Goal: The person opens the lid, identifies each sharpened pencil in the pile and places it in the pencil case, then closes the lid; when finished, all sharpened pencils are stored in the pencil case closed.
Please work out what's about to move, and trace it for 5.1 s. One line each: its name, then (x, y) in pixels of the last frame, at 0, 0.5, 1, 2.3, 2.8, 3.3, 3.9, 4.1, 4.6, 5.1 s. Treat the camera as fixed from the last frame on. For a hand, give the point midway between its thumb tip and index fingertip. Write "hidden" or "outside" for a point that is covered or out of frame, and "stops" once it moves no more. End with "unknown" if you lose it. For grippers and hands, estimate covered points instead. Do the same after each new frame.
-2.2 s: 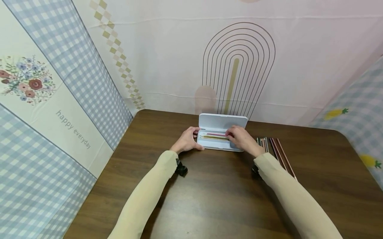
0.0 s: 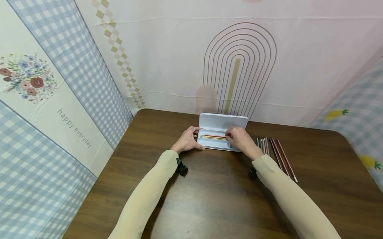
pink patterned pencil: (267, 147) (267, 147) (267, 147) (267, 147) (270, 154) (270, 154) (271, 149) (269, 146) (254, 140) (237, 134)
right hand: (228, 136) (237, 139) (250, 145) (271, 160) (271, 159) (270, 158) (274, 154) (272, 151) (259, 144) (244, 138)

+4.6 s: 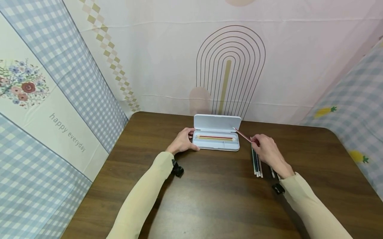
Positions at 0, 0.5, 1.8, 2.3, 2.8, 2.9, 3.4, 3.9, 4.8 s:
pink patterned pencil: (247, 139) (231, 133) (215, 134) stops
right hand: (253, 142) (238, 137) (219, 134) (219, 134) (220, 135) (220, 135) (223, 134) (234, 138) (259, 153)

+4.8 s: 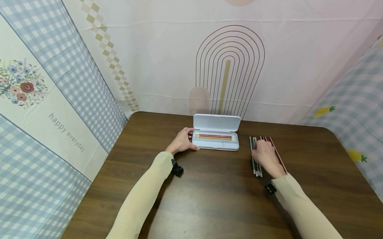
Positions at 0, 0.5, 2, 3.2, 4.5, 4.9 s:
cream white pencil: (259, 161) (257, 152) (258, 149) (228, 138) (212, 137) (212, 137)
right hand: (258, 152) (262, 155) (260, 154) (236, 140) (217, 137) (216, 137)

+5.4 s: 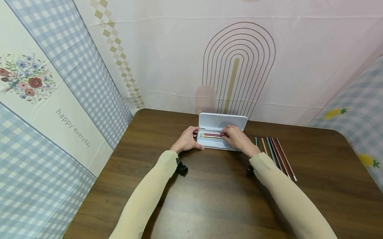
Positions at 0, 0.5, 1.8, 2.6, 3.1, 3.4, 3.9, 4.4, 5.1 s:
light green pencil: (256, 142) (256, 142) (256, 142) (259, 157) (260, 152) (259, 148) (249, 144) (232, 137) (219, 135)
right hand: (223, 136) (229, 137) (257, 156) (259, 157) (260, 158) (261, 154) (254, 148) (240, 140) (225, 135)

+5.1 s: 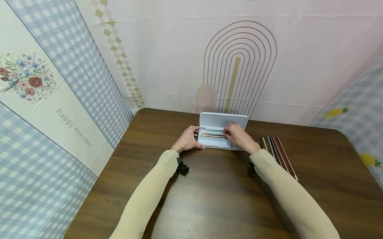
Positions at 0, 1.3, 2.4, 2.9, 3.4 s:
right hand: (226, 134) (224, 134) (238, 117) (240, 126) (233, 141)

